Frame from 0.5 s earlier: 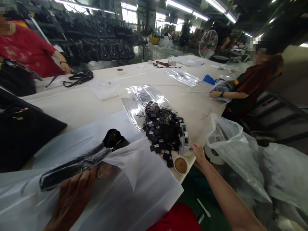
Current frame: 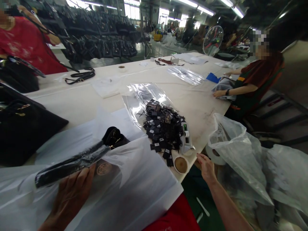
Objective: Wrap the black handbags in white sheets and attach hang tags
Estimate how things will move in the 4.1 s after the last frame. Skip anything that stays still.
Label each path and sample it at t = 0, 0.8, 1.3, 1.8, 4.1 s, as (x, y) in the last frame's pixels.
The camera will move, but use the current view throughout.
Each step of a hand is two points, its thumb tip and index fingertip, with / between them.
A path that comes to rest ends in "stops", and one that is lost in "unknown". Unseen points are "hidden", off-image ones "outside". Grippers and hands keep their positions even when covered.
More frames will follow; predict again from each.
black handbag: (91, 162) (94, 162) (91, 166) (91, 164) (89, 169)
white wrapping sheet: (123, 173) (81, 182) (49, 202) (60, 192) (97, 187)
piece of clear tape: (194, 150) (121, 200) hidden hidden hidden
left hand: (85, 180)/(97, 167) (87, 181)/(96, 169) (87, 186)/(97, 172) (88, 177)/(93, 169) (103, 203)/(109, 193)
right hand: (196, 154)/(195, 155) (125, 203)/(126, 204) (93, 169)/(97, 176) (95, 166)/(99, 173) (148, 165)/(146, 166)

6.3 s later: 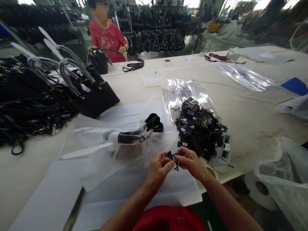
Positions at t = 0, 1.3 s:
black hang tag: (171, 158) (125, 195)
left hand: (175, 162)/(169, 154) (123, 180)/(129, 178)
right hand: (175, 156)/(177, 157) (118, 192)/(119, 190)

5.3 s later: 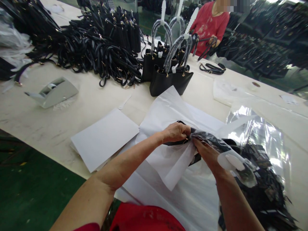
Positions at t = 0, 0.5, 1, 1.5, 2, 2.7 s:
white wrapping sheet: (174, 157) (174, 161) (176, 164) (177, 169) stops
black hang tag: (195, 159) (194, 163) (198, 165) (206, 171) (205, 170) (192, 168)
left hand: (184, 136)/(188, 139) (181, 140)/(182, 142) (192, 149)/(185, 143) (192, 146)/(188, 149) (189, 142)/(186, 143) (187, 145)/(184, 147)

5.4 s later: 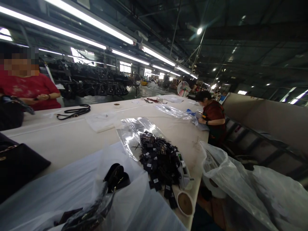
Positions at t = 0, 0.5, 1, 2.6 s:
black handbag: hidden hidden (86, 213) (86, 227)

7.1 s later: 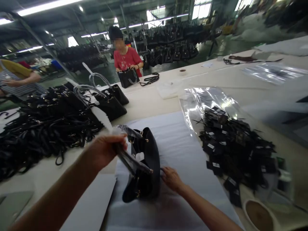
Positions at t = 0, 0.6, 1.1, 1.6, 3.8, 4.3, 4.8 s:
black handbag: (143, 168) (153, 168) (154, 160) (157, 162) (155, 163) stops
white wrapping sheet: (176, 160) (176, 160) (176, 160) (176, 160) (158, 141) (157, 141) (156, 137)
right hand: (162, 176)/(158, 170) (189, 171)/(187, 173) (189, 163)/(187, 161) (256, 215)/(256, 210) (158, 122)/(158, 124) (158, 122)/(158, 117) (154, 119)/(153, 120)

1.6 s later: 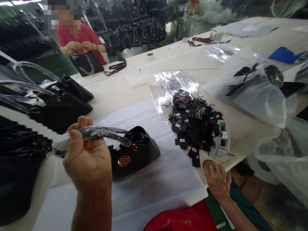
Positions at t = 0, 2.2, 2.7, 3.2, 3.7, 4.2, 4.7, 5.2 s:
black handbag: (131, 154) (131, 156) (131, 156) (131, 156) (131, 156) (137, 156) (134, 161) (134, 149)
white wrapping sheet: (140, 183) (125, 125) (124, 125) (112, 120) (79, 132) outside (48, 184) (52, 164)
right hand: (207, 171)/(208, 167) (129, 115)/(130, 117) (130, 114)/(129, 110) (121, 112)/(120, 114) (102, 142)/(97, 138) (106, 167)/(110, 164) (73, 189)/(87, 169) (74, 135)/(87, 125)

